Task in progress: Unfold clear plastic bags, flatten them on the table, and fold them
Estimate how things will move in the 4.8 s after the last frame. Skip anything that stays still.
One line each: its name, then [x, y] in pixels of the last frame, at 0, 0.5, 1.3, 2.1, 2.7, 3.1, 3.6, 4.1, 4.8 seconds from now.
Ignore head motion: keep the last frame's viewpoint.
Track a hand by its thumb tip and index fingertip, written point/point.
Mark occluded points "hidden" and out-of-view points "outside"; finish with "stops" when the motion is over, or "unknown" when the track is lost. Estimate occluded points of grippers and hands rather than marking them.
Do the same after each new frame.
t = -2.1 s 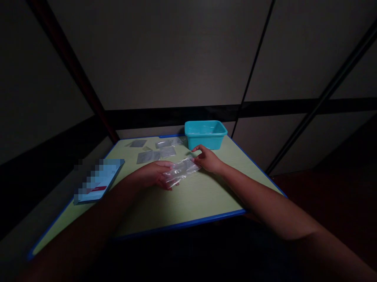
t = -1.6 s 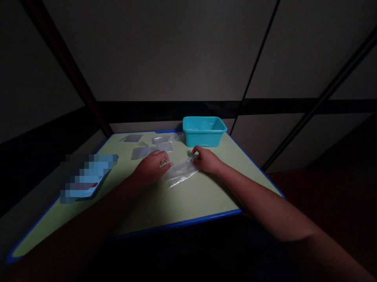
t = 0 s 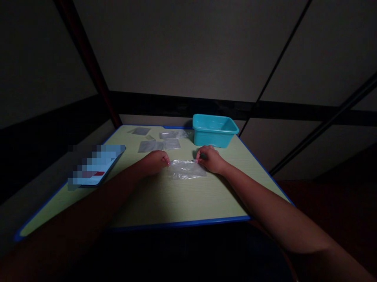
clear plastic bag: [186, 169] [184, 168] [183, 167] [184, 167] [184, 167] [183, 167] [184, 167] [179, 167] [179, 168]
left hand: [168, 163]/[168, 167] [170, 156]/[167, 158] [174, 155]/[169, 161] [173, 141]/[174, 153] [175, 147]/[172, 154] [175, 157]/[169, 161] [167, 165]/[165, 163] [170, 174]/[165, 165] [169, 166]/[163, 164]
right hand: [196, 161]/[197, 160] [194, 160]/[195, 159] [193, 163]/[192, 158] [193, 163]/[192, 158] [193, 163]/[192, 158] [193, 160]/[192, 156] [191, 161]/[189, 158] [186, 170]/[178, 157] [185, 184]/[174, 164]

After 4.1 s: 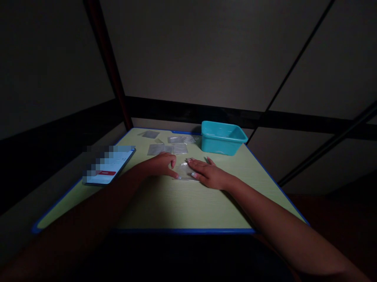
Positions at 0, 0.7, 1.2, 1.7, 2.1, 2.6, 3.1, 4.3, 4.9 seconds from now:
left hand: [177, 178]/[173, 169] [177, 170]/[170, 167] [183, 161]/[182, 162] [183, 163]/[183, 168] [184, 162]/[182, 167] [184, 167]/[181, 169] [181, 176]/[179, 174] [180, 174]/[166, 175] [179, 174]/[166, 174]
right hand: [193, 175]/[185, 162] [192, 190]/[182, 169] [195, 189]/[185, 185] [193, 191]/[183, 182] [194, 189]/[183, 177] [192, 196]/[180, 179] [197, 170]/[191, 165] [192, 186]/[184, 171] [192, 187]/[182, 172]

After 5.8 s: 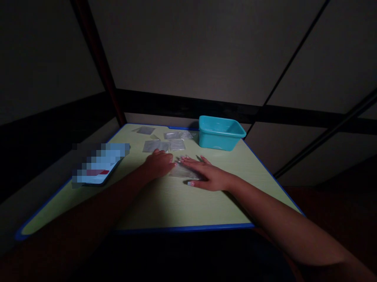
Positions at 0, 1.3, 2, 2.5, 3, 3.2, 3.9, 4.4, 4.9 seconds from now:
left hand: [175, 163]/[169, 165] [180, 175]/[182, 152] [174, 155]/[170, 159] [171, 152]/[171, 156] [175, 152]/[173, 155] [174, 151]/[173, 155] [176, 155]/[175, 158] [176, 155]/[176, 157] [178, 162]/[180, 158]
right hand: [191, 184]/[181, 160] [190, 180]/[185, 159] [198, 160]/[198, 161] [193, 162]/[192, 162] [191, 165]/[188, 160] [188, 165]/[185, 162] [193, 164]/[183, 159] [198, 171]/[182, 164] [198, 171]/[181, 162]

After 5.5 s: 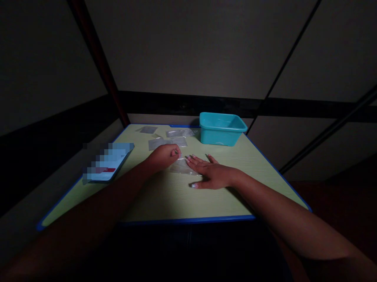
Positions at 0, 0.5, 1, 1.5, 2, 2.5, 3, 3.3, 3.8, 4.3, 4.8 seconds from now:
clear plastic bag: [186, 167] [188, 169] [186, 167] [186, 167] [185, 167] [184, 167] [185, 166] [185, 166] [191, 169] [192, 168] [194, 168]
left hand: [179, 156]/[180, 157] [187, 174]/[184, 169] [184, 165]/[175, 170] [181, 170]/[172, 172] [180, 166]/[171, 170] [181, 159]/[173, 162] [189, 169]/[186, 145] [184, 167]/[181, 147] [189, 163]/[189, 163] [189, 168]/[188, 164] [190, 171]/[188, 168]
right hand: [193, 187]/[185, 161] [194, 194]/[184, 162] [194, 193]/[185, 161] [196, 173]/[190, 153] [194, 169]/[189, 153] [192, 174]/[189, 154] [191, 175]/[188, 154] [192, 174]/[188, 153] [212, 166]/[206, 165] [200, 162]/[205, 158] [201, 162]/[203, 158]

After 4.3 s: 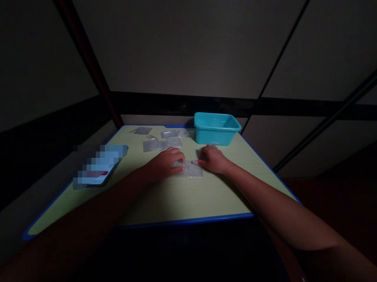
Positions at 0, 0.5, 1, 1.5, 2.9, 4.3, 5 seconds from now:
left hand: [184, 169]/[184, 165] [185, 172]/[184, 168] [185, 164]/[183, 168] [183, 173]/[178, 170] [184, 165]/[180, 164] [179, 163]/[182, 160] [193, 175]/[195, 156]
right hand: [196, 162]/[201, 158] [197, 162]/[198, 158] [199, 164]/[196, 158] [203, 161]/[199, 157] [204, 161]/[200, 157] [194, 175]/[189, 175] [201, 157]/[209, 160]

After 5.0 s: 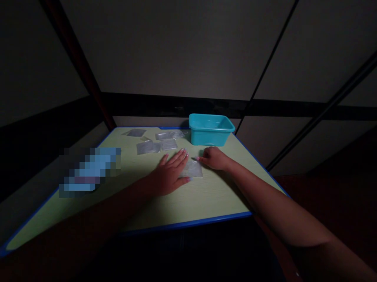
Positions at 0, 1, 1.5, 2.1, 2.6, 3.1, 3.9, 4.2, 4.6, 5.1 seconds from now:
left hand: [188, 177]/[190, 157] [194, 180]/[189, 159] [196, 181]/[193, 163] [198, 183]/[192, 172] [197, 182]/[195, 161] [198, 183]/[195, 159] [189, 163]/[188, 159] [184, 162]/[182, 164] [180, 162]/[178, 165] [180, 164]/[180, 159]
right hand: [196, 158]/[204, 160] [194, 167]/[193, 161] [186, 163]/[189, 156] [186, 163]/[185, 158] [191, 166]/[192, 161] [192, 168]/[186, 151] [193, 173]/[188, 163] [191, 174]/[185, 161] [190, 169]/[185, 158] [187, 172]/[187, 173]

